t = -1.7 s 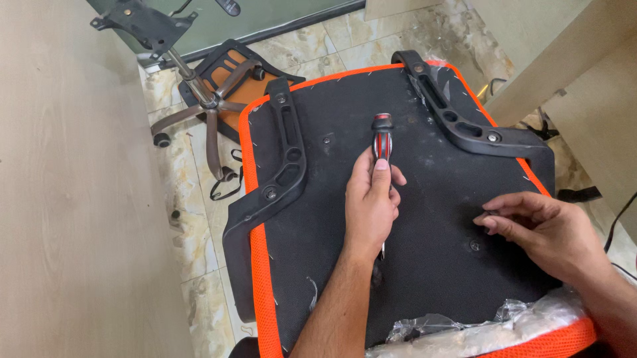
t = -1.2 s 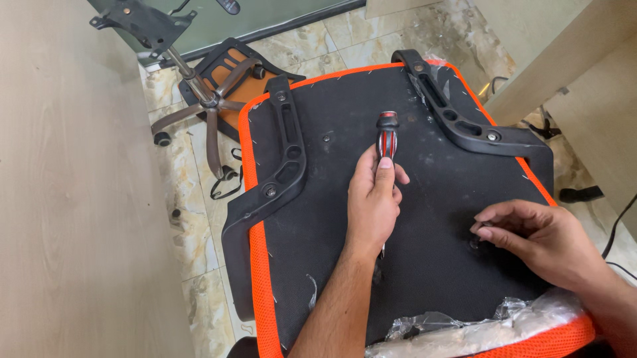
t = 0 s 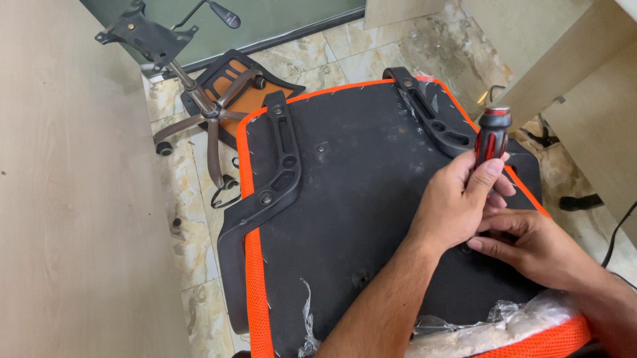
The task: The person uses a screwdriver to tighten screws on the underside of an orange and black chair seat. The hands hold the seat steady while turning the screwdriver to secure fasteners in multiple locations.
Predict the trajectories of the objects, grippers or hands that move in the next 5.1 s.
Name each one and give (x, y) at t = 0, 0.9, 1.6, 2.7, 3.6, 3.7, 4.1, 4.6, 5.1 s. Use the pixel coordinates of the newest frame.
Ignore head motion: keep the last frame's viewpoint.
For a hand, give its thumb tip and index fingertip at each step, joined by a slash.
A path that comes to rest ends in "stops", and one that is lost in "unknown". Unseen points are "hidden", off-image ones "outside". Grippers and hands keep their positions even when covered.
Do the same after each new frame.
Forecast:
red and black screwdriver: (488, 151) (512, 172) (507, 186) (563, 123) (564, 140) (562, 138) (539, 141) (514, 144) (495, 143)
left hand: (496, 163)/(506, 161) (523, 201)/(515, 180) (536, 134)/(564, 131) (556, 145)/(557, 87) (567, 149)/(578, 124) (573, 148)/(571, 126) (534, 138)/(527, 131) (537, 147)/(522, 117) (553, 154)/(531, 129)
right hand: (473, 246)/(466, 238) (472, 247)/(469, 235) (468, 250)/(462, 243) (476, 233)/(465, 209) (471, 246)/(466, 218) (470, 244)/(462, 224) (463, 246)/(456, 232) stops

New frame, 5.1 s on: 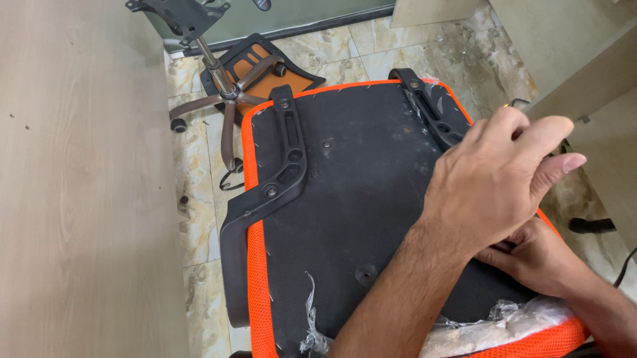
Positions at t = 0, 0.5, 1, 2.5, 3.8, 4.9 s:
red and black screwdriver: (517, 148) (499, 146) (519, 147) (550, 142) (555, 144) (545, 143)
left hand: (576, 164)/(556, 137) (529, 146)/(516, 118) (549, 154)/(543, 120) (567, 156)/(553, 128) (555, 159)/(557, 134) (556, 157)/(552, 132)
right hand: (472, 252)/(464, 241) (471, 251)/(462, 243) (470, 249)/(462, 237) (478, 249)/(474, 225) (473, 253)/(467, 232) (475, 249)/(470, 222)

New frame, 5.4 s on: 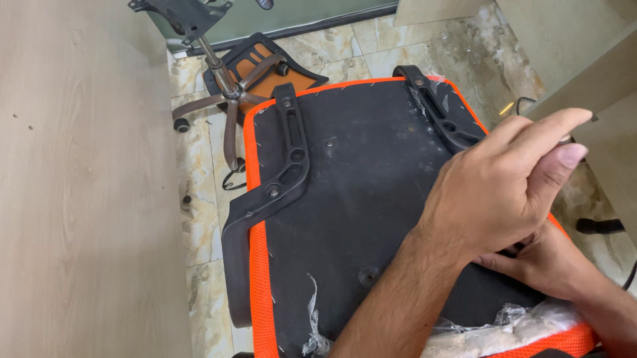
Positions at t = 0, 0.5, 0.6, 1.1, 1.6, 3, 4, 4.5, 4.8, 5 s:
red and black screwdriver: (564, 141) (542, 152) (563, 146) (562, 143) (561, 145) (533, 159) (551, 158) (566, 159) (554, 164) (548, 163)
left hand: (579, 168)/(572, 127) (573, 166)/(557, 137) (577, 162)/(573, 136) (584, 172)/(580, 130) (572, 171)/(575, 131) (581, 170)/(557, 137) (600, 171)/(560, 133) (598, 181)/(578, 130) (600, 183)/(576, 136) (598, 177)/(564, 133)
right hand: (475, 257)/(474, 239) (474, 254)/(480, 230) (474, 251)/(480, 214) (478, 259)/(480, 230) (474, 252)/(477, 230) (479, 258)/(471, 236) (481, 262)/(478, 232) (486, 258)/(480, 227) (480, 259)/(479, 221) (475, 258)/(477, 222)

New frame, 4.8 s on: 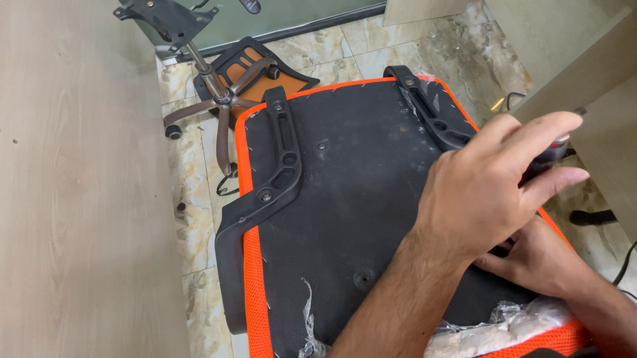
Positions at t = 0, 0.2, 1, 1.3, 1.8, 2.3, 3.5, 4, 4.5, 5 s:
red and black screwdriver: (539, 162) (534, 162) (549, 149) (521, 160) (581, 177) (558, 164) (504, 160) (518, 167) (521, 164) (528, 163)
left hand: (585, 180)/(560, 133) (582, 174)/(548, 131) (584, 155)/(567, 130) (567, 167)/(550, 131) (597, 190)/(602, 150) (584, 183)/(569, 149) (550, 171)/(517, 132) (566, 170)/(552, 129) (572, 172)/(555, 129) (572, 169)/(559, 135)
right hand: (474, 258)/(472, 220) (468, 256)/(470, 220) (466, 257)/(472, 221) (469, 258)/(462, 237) (480, 252)/(477, 224) (478, 261)/(474, 222) (468, 261)/(463, 243) (468, 258)/(466, 239) (467, 258)/(467, 240) (464, 255)/(468, 217)

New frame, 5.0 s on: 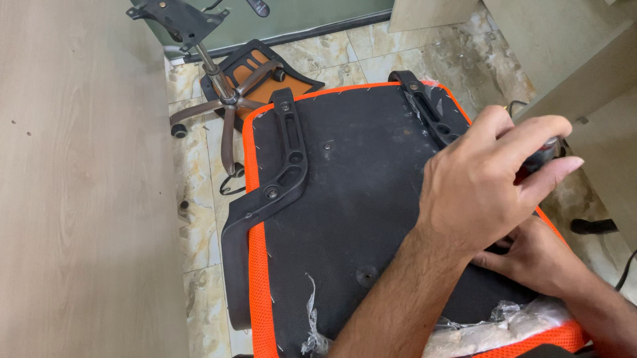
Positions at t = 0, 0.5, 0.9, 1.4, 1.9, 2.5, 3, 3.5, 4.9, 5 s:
red and black screwdriver: (532, 162) (543, 163) (576, 164) (561, 159) (586, 161) (577, 165) (576, 164) (561, 160) (533, 164) (541, 161)
left hand: (575, 168)/(564, 134) (587, 174)/(566, 139) (624, 197)/(612, 153) (589, 172)/(579, 138) (594, 172)/(607, 138) (611, 199)/(603, 151) (577, 185)/(597, 131) (581, 178)/(569, 134) (573, 181)/(536, 137) (595, 185)/(561, 133)
right hand: (467, 255)/(470, 217) (471, 255)/(471, 212) (476, 255)/(473, 221) (466, 257)/(468, 223) (481, 254)/(471, 234) (478, 258)/(474, 227) (476, 261)/(473, 221) (476, 257)/(471, 230) (469, 257)/(468, 228) (472, 258)/(471, 222)

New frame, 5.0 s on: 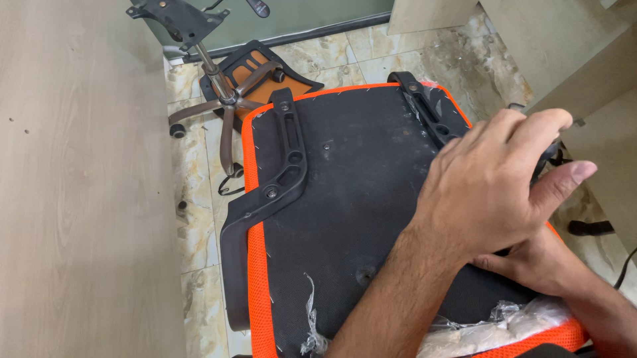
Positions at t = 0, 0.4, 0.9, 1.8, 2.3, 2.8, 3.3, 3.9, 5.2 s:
red and black screwdriver: (542, 160) (545, 175) (542, 161) (489, 141) (487, 141) (507, 154) (515, 153) stops
small dark screw: hidden hidden hidden hidden (497, 210) (509, 215) (504, 221) hidden hidden
left hand: (596, 184)/(562, 133) (596, 192)/(567, 138) (567, 177)/(569, 127) (535, 131)/(505, 87) (530, 132)/(502, 90) (543, 155)/(528, 111) (546, 159)/(538, 114) (543, 159)/(532, 113) (561, 150)/(542, 102)
right hand: (472, 258)/(471, 222) (469, 256)/(469, 219) (474, 253)/(471, 221) (552, 197)/(526, 194) (507, 208)/(500, 203) (499, 223)/(491, 211) (492, 233)/(485, 220) (475, 239)/(471, 228) (468, 245)/(468, 233)

